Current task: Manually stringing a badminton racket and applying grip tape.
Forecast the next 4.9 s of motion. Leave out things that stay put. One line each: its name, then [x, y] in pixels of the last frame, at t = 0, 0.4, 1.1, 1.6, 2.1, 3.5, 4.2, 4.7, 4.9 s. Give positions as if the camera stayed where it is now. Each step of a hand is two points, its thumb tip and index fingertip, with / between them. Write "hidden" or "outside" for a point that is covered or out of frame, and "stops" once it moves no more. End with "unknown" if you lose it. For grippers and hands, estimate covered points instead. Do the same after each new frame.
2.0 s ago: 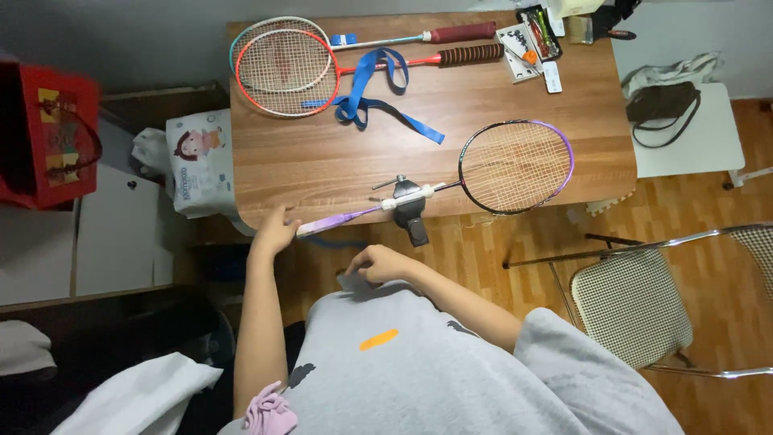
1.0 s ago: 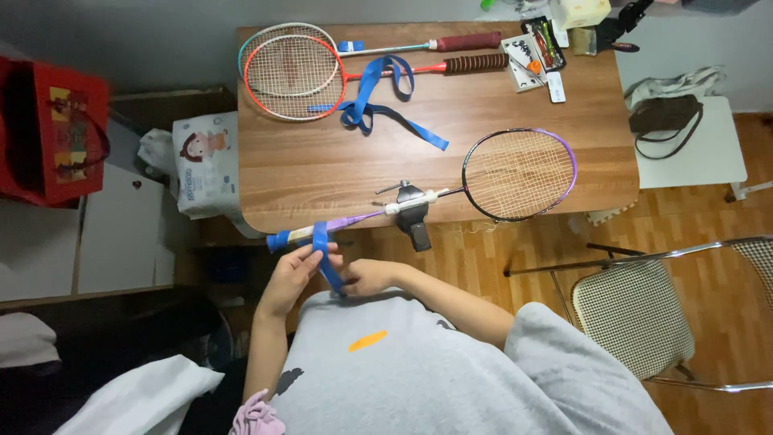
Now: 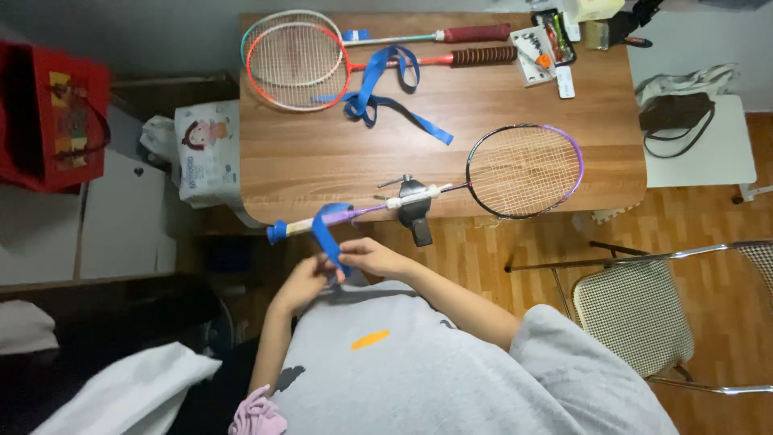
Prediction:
blue grip tape: [326, 239] [350, 263] [347, 252] [315, 227] [321, 255] [351, 246] [310, 247] [298, 231] [300, 239]
left hand: [332, 271]/[342, 261] [324, 264]/[341, 252] [273, 213]/[269, 217] [293, 199]/[297, 186] [314, 269]/[315, 243] [341, 254]/[352, 255] [259, 212]/[265, 214] [234, 210]/[249, 210] [216, 216]/[211, 212]
right hand: [339, 260]/[328, 264] [372, 287]/[363, 286] [370, 262]/[359, 259] [343, 234]/[338, 233] [336, 215]/[323, 222] [361, 270]/[350, 267] [361, 271]/[362, 276] [366, 268]/[369, 275] [385, 272]/[392, 266]

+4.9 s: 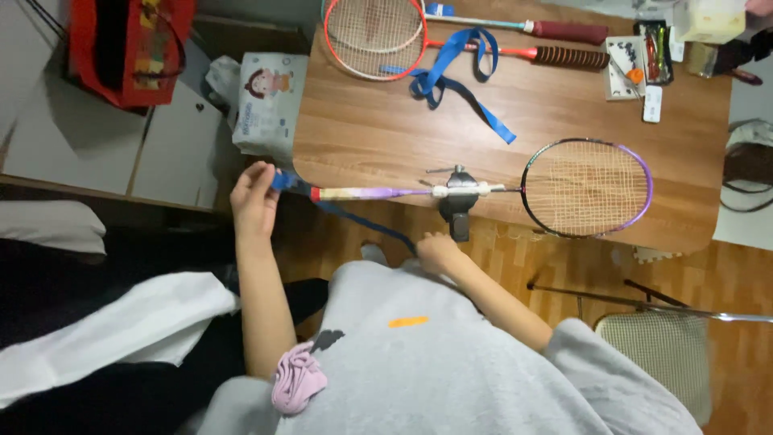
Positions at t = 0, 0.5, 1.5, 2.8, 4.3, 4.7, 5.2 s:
blue grip tape: [338, 211] [394, 225] [680, 140] [552, 50] [502, 4] stops
thin pale racket string: hidden hidden hidden hidden [532, 273] [511, 281] [550, 289]
left hand: [266, 172]/[262, 167] [323, 293]/[316, 283] [516, 151]/[545, 131] [468, 194]/[460, 174] [513, 276]/[514, 280] [480, 281]/[468, 289] [477, 275]/[468, 275]
right hand: [413, 262]/[421, 257] [448, 138]/[452, 128] outside [527, 34]/[523, 38] [579, 258]/[550, 251] [552, 274]/[544, 276] [586, 338]/[582, 336]

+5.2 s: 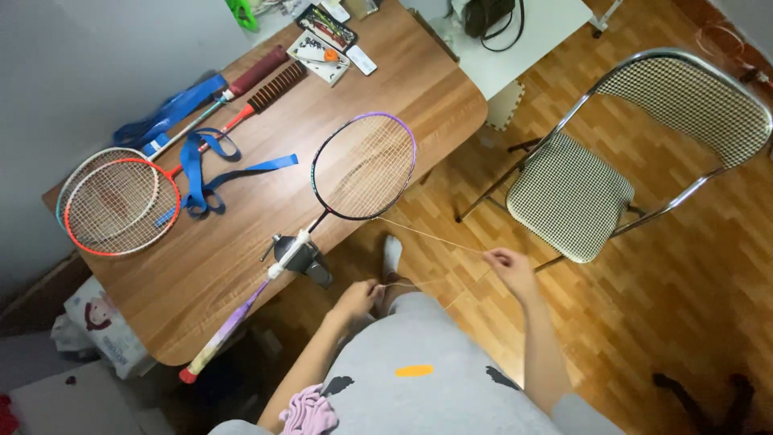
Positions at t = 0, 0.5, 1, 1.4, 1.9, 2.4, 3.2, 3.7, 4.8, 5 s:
thin pale racket string: [441, 240] [458, 245] [317, 168] [317, 177] [316, 179] [325, 181] [320, 192] [309, 193] [276, 232] [273, 245]
left hand: [381, 287]/[378, 292] [294, 163]/[298, 159] [312, 160]/[315, 165] [317, 171]/[317, 177] [316, 177]/[318, 181] [321, 174]/[322, 187] [304, 183]/[303, 177] [296, 190]/[295, 184] [263, 212]/[278, 222] [267, 214]/[279, 229]
right hand: [487, 256]/[486, 256] [521, 261]/[525, 259] [402, 219]/[407, 212] [391, 221]/[407, 214] [360, 218]/[367, 212] [340, 193]/[339, 187] [322, 202]/[318, 199] [314, 180]/[309, 188] [274, 245]/[284, 260] [273, 288]/[284, 286]

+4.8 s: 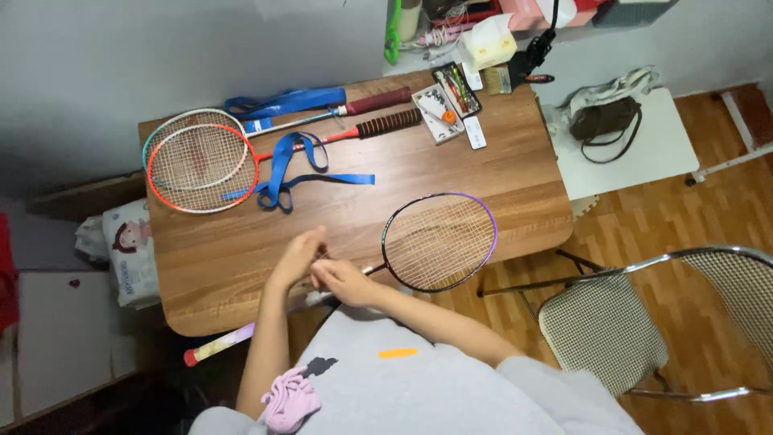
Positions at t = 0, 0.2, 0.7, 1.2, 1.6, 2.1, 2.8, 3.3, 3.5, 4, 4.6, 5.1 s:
thin pale racket string: [324, 255] [317, 266] [292, 238] [274, 245] [298, 231] [428, 276] [434, 290] [427, 302] [419, 297] [413, 300] [421, 298] [410, 319]
left hand: [321, 231]/[328, 244] [322, 232]/[326, 249] [263, 228]/[267, 222] [241, 214]/[253, 219] [272, 208]/[284, 208] [355, 219]/[355, 206] [386, 280]/[377, 274] [420, 295]/[419, 304] [403, 310]/[397, 312] [395, 345]/[397, 344] [430, 312]/[437, 320] [370, 349]/[370, 355]
right hand: [318, 269]/[320, 285] [301, 312]/[311, 314] [302, 258]/[301, 247] [290, 264]/[287, 274] [395, 285]/[394, 301] [440, 273]/[434, 273] [433, 306]/[432, 314] [436, 328]/[431, 335] [421, 320]/[424, 334] [447, 290]/[444, 298] [426, 334]/[429, 334] [460, 296]/[451, 304]

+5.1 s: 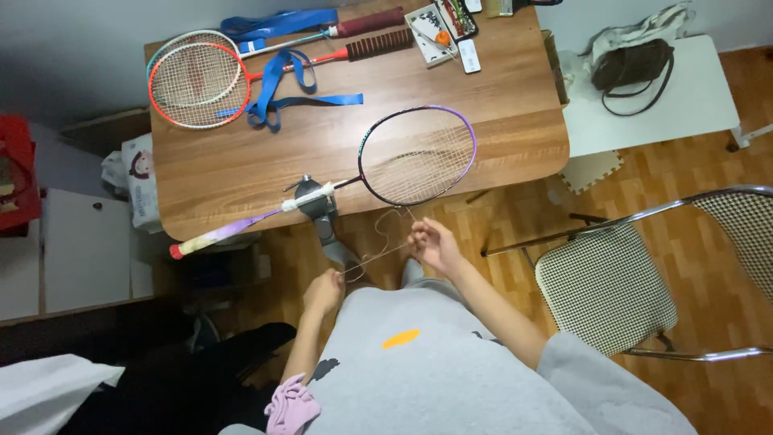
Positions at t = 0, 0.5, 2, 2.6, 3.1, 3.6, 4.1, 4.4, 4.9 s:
purple and black badminton racket: [360, 178] [360, 178] [362, 180] [354, 182] [349, 176] [353, 152] stops
thin pale racket string: [380, 248] [409, 237] [406, 222] hidden hidden [393, 144] [389, 139] stops
left hand: [339, 272]/[339, 279] [380, 241]/[379, 235] [387, 207]/[393, 203] [383, 213]/[402, 216] [384, 213]/[402, 218] [383, 180]/[380, 196] [389, 134]/[390, 141] [366, 116]/[375, 126] [374, 128]/[385, 123]
right hand: [423, 219]/[414, 228] [448, 288]/[453, 293] [427, 224]/[432, 239] [386, 148]/[389, 140] [387, 138]/[392, 137] [388, 136]/[400, 140] [391, 126]/[395, 129] [382, 139]/[385, 134] [381, 130]/[391, 136]

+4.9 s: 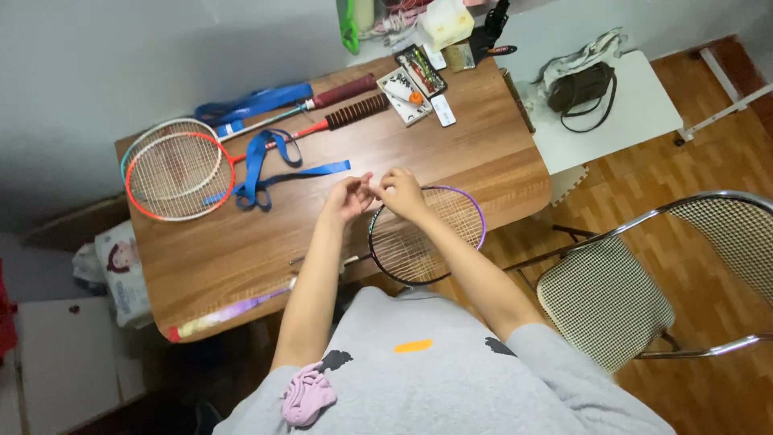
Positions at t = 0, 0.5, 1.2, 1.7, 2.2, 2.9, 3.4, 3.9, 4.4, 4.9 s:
thin pale racket string: [372, 188] [360, 177] [325, 215] [270, 213] [325, 252] [262, 213] [248, 218] stops
left hand: [358, 179]/[369, 173] [341, 172]/[344, 192] [349, 214]/[363, 213] [183, 208]/[174, 209] [336, 230]/[348, 238] [242, 194]/[226, 179] [318, 207]/[316, 199] [416, 270]/[415, 269] [424, 299]/[428, 291] [429, 311]/[441, 302]
right hand: [371, 187]/[381, 190] [367, 147]/[361, 147] [279, 206]/[286, 222] [369, 187]/[354, 191] [286, 286]/[275, 283] [423, 258]/[415, 267] [438, 257]/[434, 258] [427, 268]/[424, 269] [429, 274]/[427, 281] [441, 299]/[434, 300]

